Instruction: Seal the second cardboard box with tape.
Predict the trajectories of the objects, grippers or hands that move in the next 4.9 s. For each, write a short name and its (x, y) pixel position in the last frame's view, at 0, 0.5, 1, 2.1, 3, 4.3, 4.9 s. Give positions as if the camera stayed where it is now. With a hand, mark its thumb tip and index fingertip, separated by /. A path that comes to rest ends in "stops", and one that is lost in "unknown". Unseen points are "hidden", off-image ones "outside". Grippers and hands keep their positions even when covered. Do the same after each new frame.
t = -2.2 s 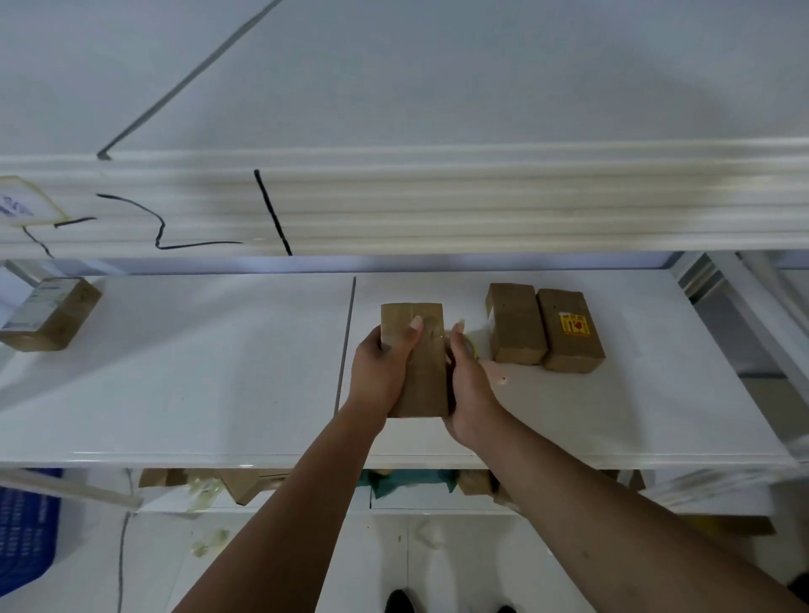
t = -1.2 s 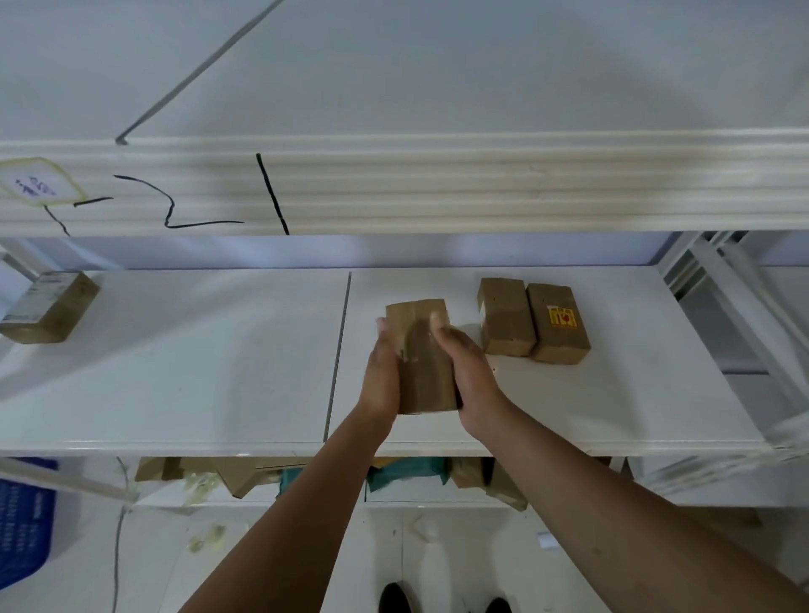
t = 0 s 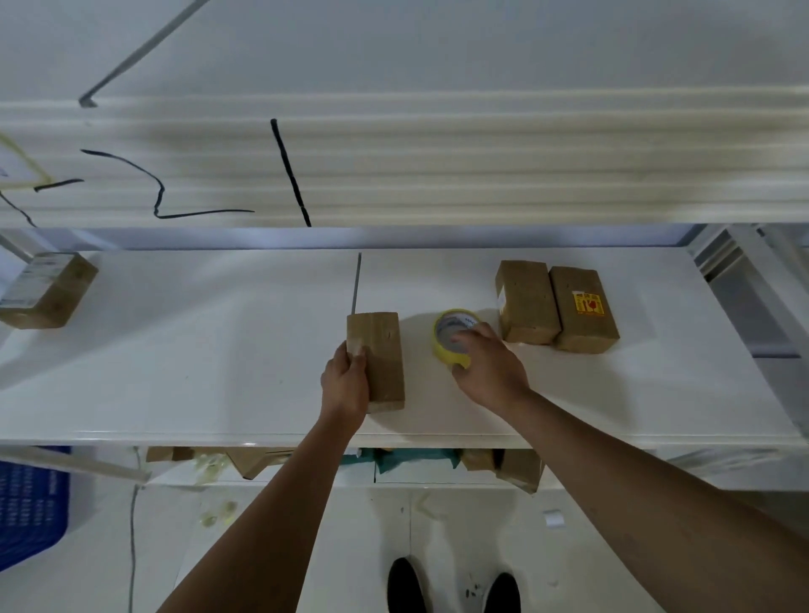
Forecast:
cardboard box with white shipping label: (377, 360) (395, 346) (402, 359) (402, 359) (402, 359) (391, 344) (407, 345)
yellow tape roll: (456, 337) (474, 329) (470, 301) (457, 325) (430, 325) (444, 329) (444, 325)
left hand: (357, 339)/(361, 341) (386, 326)/(359, 312) (444, 314)/(439, 288) (399, 325)/(410, 323) (351, 316)/(351, 318) (355, 347)/(344, 346) (384, 319)/(373, 343)
right hand: (455, 367)/(450, 340) (473, 356)/(471, 348) (465, 332)/(466, 325) (452, 337)/(454, 341) (413, 341)/(443, 339) (404, 314)/(437, 311) (411, 312)/(436, 315)

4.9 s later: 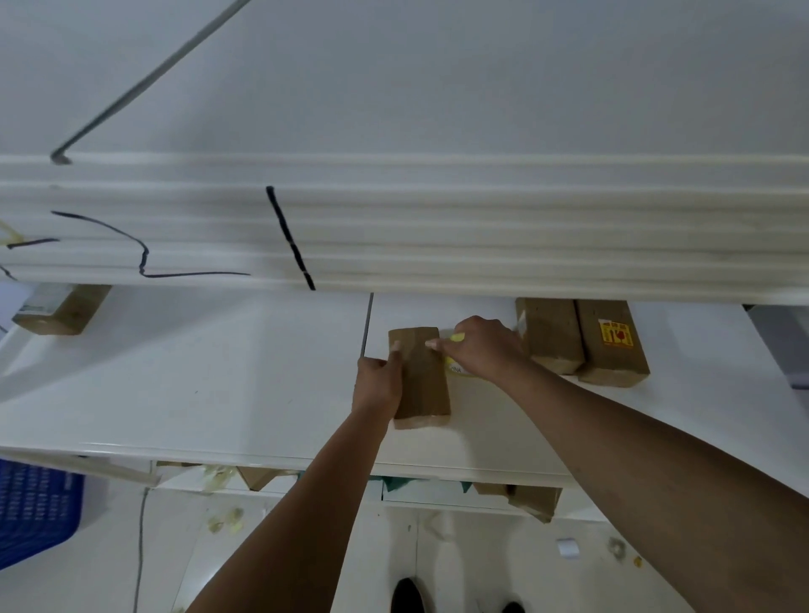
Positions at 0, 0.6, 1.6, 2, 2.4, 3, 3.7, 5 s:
cardboard box with white shipping label: (420, 377) (423, 377) (442, 369) (447, 375) (428, 385) (446, 370) (416, 365) (430, 375)
yellow tape roll: (460, 353) (486, 354) (501, 357) (496, 360) (471, 348) (499, 357) (475, 342) (455, 341)
left hand: (397, 343)/(385, 365) (419, 344)/(406, 350) (416, 330)/(434, 342) (435, 324)/(440, 350) (421, 324)/(437, 356) (398, 320)/(446, 332) (396, 318)/(416, 339) (412, 332)/(420, 348)
right hand: (425, 337)/(451, 339) (484, 346)/(515, 364) (461, 328)/(514, 339) (455, 331)/(512, 352) (488, 328)/(493, 349) (465, 337)/(517, 356) (486, 325)/(492, 347) (480, 329)/(477, 345)

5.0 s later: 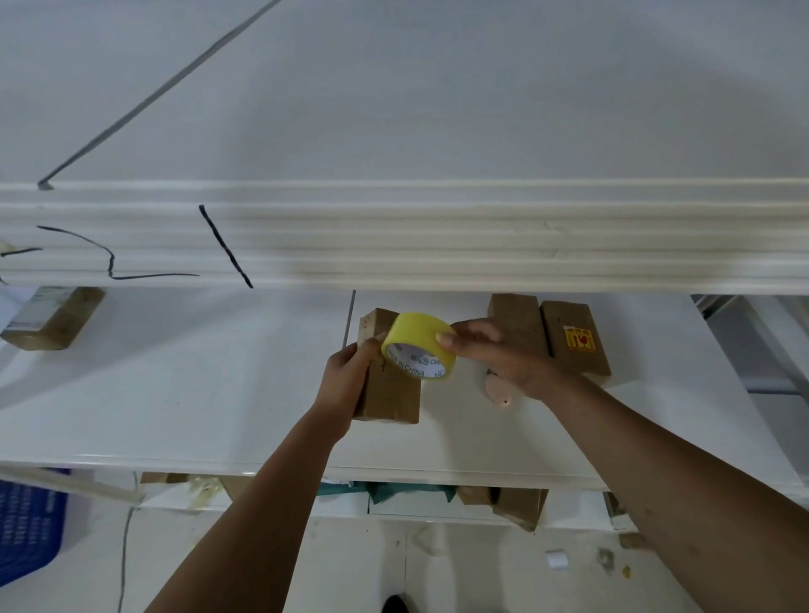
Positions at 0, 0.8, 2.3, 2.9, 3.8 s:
cardboard box with white shipping label: (388, 374) (389, 359) (402, 367) (408, 366) (391, 362)
yellow tape roll: (420, 346) (466, 353) (466, 364) (461, 385) (459, 363)
left hand: (382, 339)/(391, 355) (363, 331)/(400, 340) (370, 333)/(398, 337) (397, 326)/(394, 346) (396, 342)/(398, 350)
right hand: (442, 334)/(442, 349) (435, 339)/(483, 351) (436, 338)/(479, 356) (434, 360)/(461, 377) (426, 344)/(474, 362)

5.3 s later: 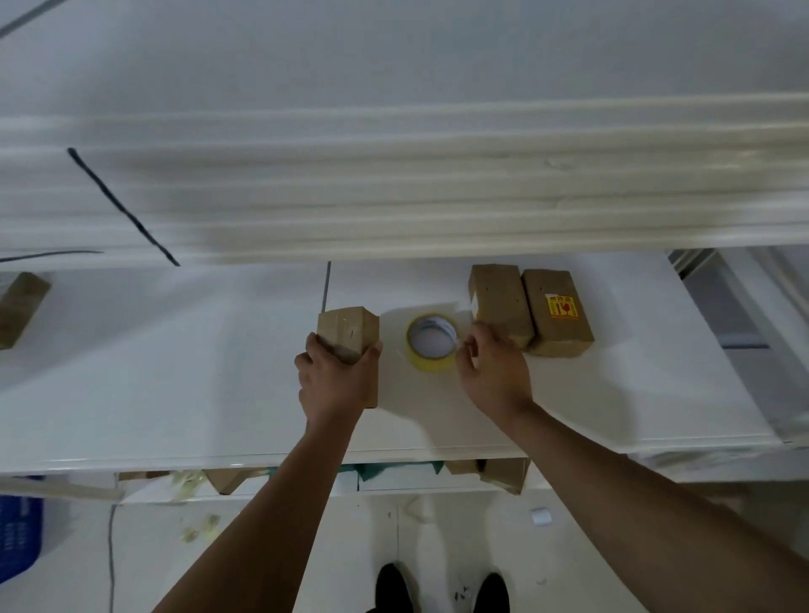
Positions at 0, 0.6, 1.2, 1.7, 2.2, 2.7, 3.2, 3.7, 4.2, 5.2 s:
cardboard box with white shipping label: (350, 346) (352, 349) (351, 353) (352, 353) (345, 349) (345, 352) (335, 352) (391, 325) (380, 327) (415, 336)
yellow tape roll: (432, 341) (432, 341) (432, 341) (432, 341) (432, 341) (432, 341) (445, 335) (454, 329) stops
small pink cutter: hidden (486, 363) (400, 345) (394, 352) (417, 371) (446, 393) stops
left hand: (379, 343)/(320, 339) (366, 331)/(320, 342) (362, 336)/(333, 350) (358, 338)/(330, 348) (351, 335)/(333, 352) (352, 332)/(333, 352) (338, 334)/(326, 356) (387, 304)/(381, 314) (413, 312)/(349, 302) (400, 314)/(376, 301)
right hand: (466, 350)/(473, 354) (485, 374)/(491, 363) (402, 342)/(405, 348) (389, 350)/(397, 360) (416, 373)/(425, 381) (449, 365)/(451, 349) (442, 358)/(443, 357) (413, 294)/(386, 316) (423, 303)/(402, 317) (412, 309)/(428, 314)

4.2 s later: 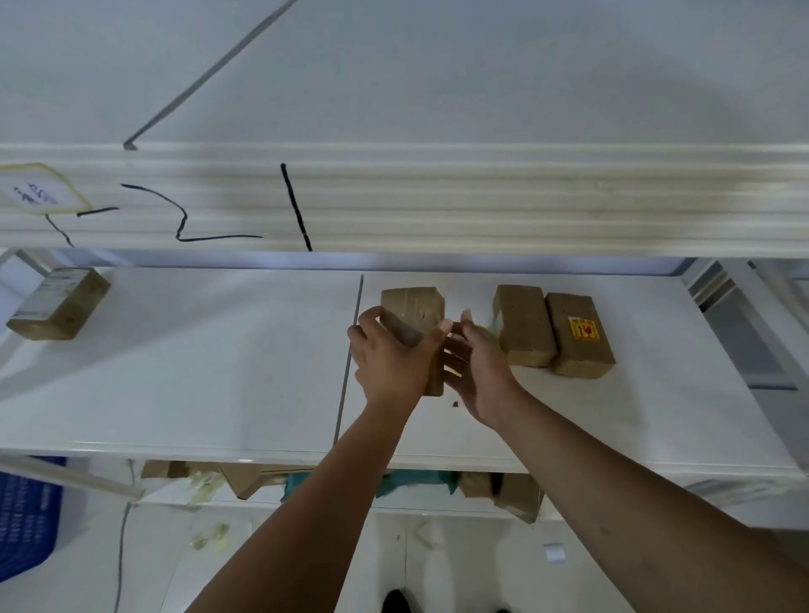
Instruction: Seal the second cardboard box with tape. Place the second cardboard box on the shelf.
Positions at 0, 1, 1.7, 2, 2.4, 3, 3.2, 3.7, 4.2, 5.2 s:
cardboard box with white shipping label: (415, 335) (444, 343) (427, 338) (394, 343) (295, 368) (117, 391) (102, 379) (86, 334) (113, 299) (138, 303)
left hand: (447, 323)/(387, 311) (436, 323)/(411, 312) (403, 310)/(420, 337) (356, 335)/(375, 331) (237, 414)/(259, 389) outside/(5, 428) outside outside (18, 313)/(29, 298) (56, 326)/(58, 300)
right hand: (456, 316)/(434, 328) (446, 319)/(459, 326) (438, 326)/(442, 308) (413, 368)/(415, 320) (306, 396)/(299, 357) (56, 428)/(58, 393) (32, 407)/(43, 376) (26, 346)/(33, 321) (25, 306)/(86, 296) (82, 314)/(91, 308)

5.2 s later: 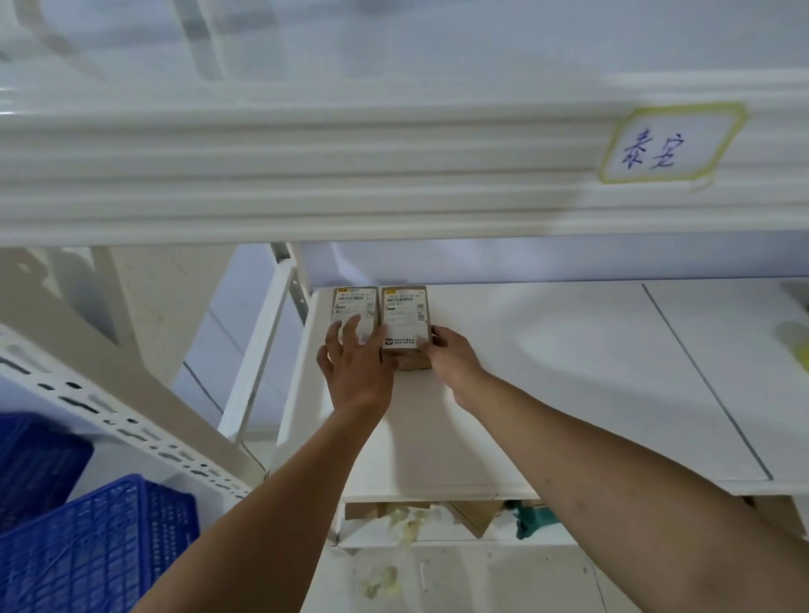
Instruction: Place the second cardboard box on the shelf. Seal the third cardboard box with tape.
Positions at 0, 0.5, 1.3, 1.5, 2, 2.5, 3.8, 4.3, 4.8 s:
left hand: (393, 353)/(383, 323) (398, 350)/(380, 315) (644, 359)/(656, 369) (792, 397)/(806, 411) outside outside outside outside outside
right hand: (418, 338)/(413, 331) (417, 328)/(434, 319) (689, 371)/(686, 372) outside outside outside outside outside outside

